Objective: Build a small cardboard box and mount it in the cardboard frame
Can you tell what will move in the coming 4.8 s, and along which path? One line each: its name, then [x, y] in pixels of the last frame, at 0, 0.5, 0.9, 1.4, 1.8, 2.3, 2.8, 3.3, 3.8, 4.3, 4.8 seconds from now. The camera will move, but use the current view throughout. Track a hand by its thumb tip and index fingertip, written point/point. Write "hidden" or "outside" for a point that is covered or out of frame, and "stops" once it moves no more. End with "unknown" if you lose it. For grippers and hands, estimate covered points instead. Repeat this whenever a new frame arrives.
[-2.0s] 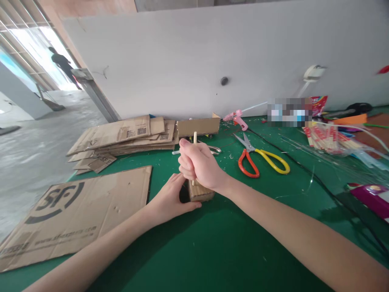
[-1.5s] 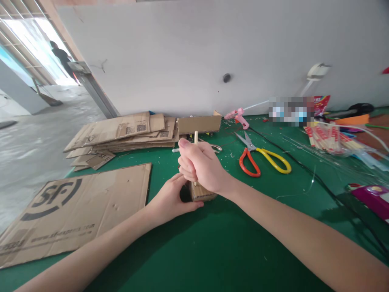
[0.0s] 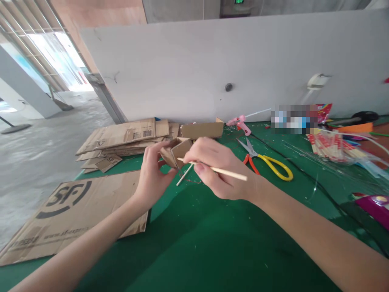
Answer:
small cardboard box: [176, 152] [177, 160] [182, 155] [184, 157] [187, 159] [188, 159] [188, 162] [187, 161] [192, 164] [169, 146] [200, 171]
wooden stick: [210, 169] [190, 199] [196, 182] [198, 185] [202, 189] [202, 188] [203, 189] [208, 190] [212, 193] [210, 184] [260, 163]
left hand: [179, 169]/[171, 146] [173, 164]/[170, 152] [174, 164]/[174, 150] [176, 163]/[177, 155] [179, 165]/[177, 158] [180, 167]/[178, 159] [182, 169]/[179, 163] [182, 167]/[180, 162] [185, 171]/[182, 165] [160, 147]/[165, 150] [187, 165]/[198, 171]
right hand: [198, 167]/[189, 175] [194, 203]/[179, 198] [194, 181]/[187, 174] [194, 180]/[191, 181] [196, 180]/[195, 182] [196, 180]/[196, 182] [196, 180]/[197, 182] [198, 180]/[199, 180] [199, 181]/[202, 182] [204, 179]/[207, 175] [244, 145]/[254, 178]

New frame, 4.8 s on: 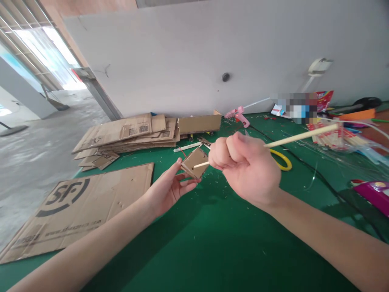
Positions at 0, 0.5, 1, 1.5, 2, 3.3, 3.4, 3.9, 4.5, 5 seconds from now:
small cardboard box: [195, 164] [193, 165] [193, 165] [179, 151] [181, 144] [174, 135] [172, 135] [171, 142] [171, 147] [170, 148]
wooden stick: [252, 149] [241, 161] [222, 183] [193, 185] [179, 170] [164, 162] [164, 163] [159, 165] hidden hidden
left hand: [182, 158]/[193, 164] [183, 161]/[192, 164] [186, 165]/[193, 165] [171, 156]/[170, 144] [174, 148]/[176, 129] [176, 139]/[168, 120] [174, 139]/[167, 119] [159, 151]/[161, 121] [151, 146]/[163, 131] [151, 148]/[164, 133]
right hand: [235, 129]/[247, 166] [218, 149]/[233, 179] [203, 170]/[213, 192] [192, 185]/[183, 181] [179, 180]/[165, 176] [171, 124]/[165, 113] [167, 127]/[157, 118] [168, 140]/[160, 134] [164, 139]/[161, 138] [165, 143]/[163, 141]

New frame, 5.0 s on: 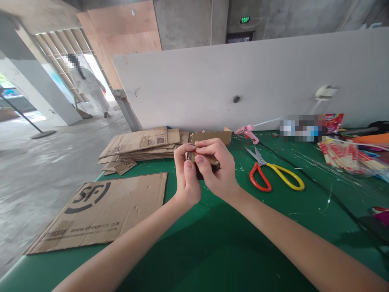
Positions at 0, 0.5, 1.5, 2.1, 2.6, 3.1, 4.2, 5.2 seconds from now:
small cardboard box: [201, 161] [200, 160] [199, 162] [199, 162] [199, 162] [199, 158] hidden [176, 145]
wooden stick: hidden hidden hidden hidden hidden hidden [197, 177] [198, 157]
right hand: [198, 157]/[197, 156] [197, 157]/[196, 155] [199, 157]/[196, 157] [199, 155]/[196, 157] [198, 157]/[194, 160] [194, 159]/[198, 155] [197, 177]/[196, 180] [199, 158]/[191, 154]

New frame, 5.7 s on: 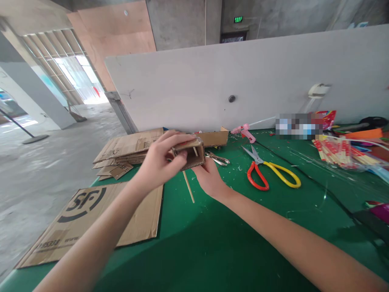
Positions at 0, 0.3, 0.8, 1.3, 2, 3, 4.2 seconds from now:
small cardboard box: [188, 153] [190, 153] [190, 154] [190, 153] [201, 155] [193, 153] [194, 155]
wooden stick: [185, 178] [189, 175] [190, 177] [187, 175] [195, 176] [188, 177] [189, 176]
wooden stick: [199, 165] [202, 172] [201, 164] [203, 171] [207, 174] stops
left hand: [180, 150]/[192, 136] [185, 153]/[196, 140] [189, 153]/[195, 139] [188, 156]/[198, 141] [197, 148]/[209, 144] [179, 144]/[187, 145] [190, 149]/[199, 140]
right hand: [190, 158]/[198, 170] [192, 159]/[193, 170] [190, 161]/[194, 171] [192, 166]/[188, 160] [212, 140]/[199, 138] [202, 139]/[191, 139] [205, 143]/[191, 135]

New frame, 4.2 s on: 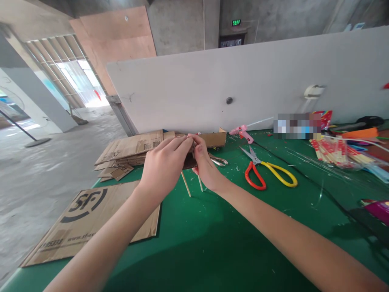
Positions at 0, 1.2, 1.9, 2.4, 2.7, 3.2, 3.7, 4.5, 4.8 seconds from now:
small cardboard box: [189, 157] [193, 157] [194, 157] [179, 149] [182, 157] [188, 167] [192, 172] stops
wooden stick: [184, 176] [187, 178] [188, 180] [188, 181] [203, 188] [206, 179] [211, 188] [214, 191] [211, 187]
wooden stick: [199, 174] [200, 171] [202, 175] [210, 177] [214, 177] [208, 169] [212, 174] [216, 178] [217, 174]
left hand: [184, 150]/[193, 142] [187, 151]/[195, 145] [191, 152]/[198, 144] [180, 147]/[185, 139] [181, 155]/[185, 152] [190, 167]/[190, 163] [193, 173]/[194, 167] [193, 174]/[195, 170] [193, 174]/[194, 171]
right hand: [198, 144]/[186, 137] [201, 148]/[192, 150] [203, 147]/[192, 149] unknown

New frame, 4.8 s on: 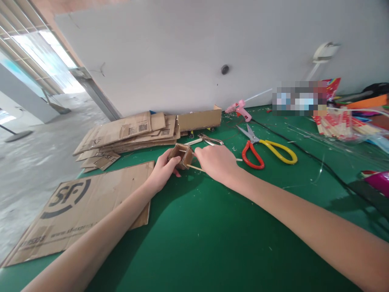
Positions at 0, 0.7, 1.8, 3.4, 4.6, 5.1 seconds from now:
small cardboard box: [182, 157] [183, 156] [182, 149] [183, 156] [174, 149] [187, 165]
wooden stick: [203, 170] [208, 175] [209, 162] [199, 170] [205, 166] [197, 210]
wooden stick: [210, 155] [208, 158] [208, 147] [214, 155] [228, 141] [228, 156]
left hand: [181, 157]/[183, 154] [183, 159]/[184, 154] [177, 149]/[180, 144] [181, 159]/[180, 153] [171, 150]/[172, 142] [184, 161]/[190, 156]
right hand: [199, 155]/[201, 160] [198, 155]/[202, 162] [202, 145]/[206, 154] [205, 157]/[202, 161] [242, 148]/[246, 155] [221, 149]/[222, 154]

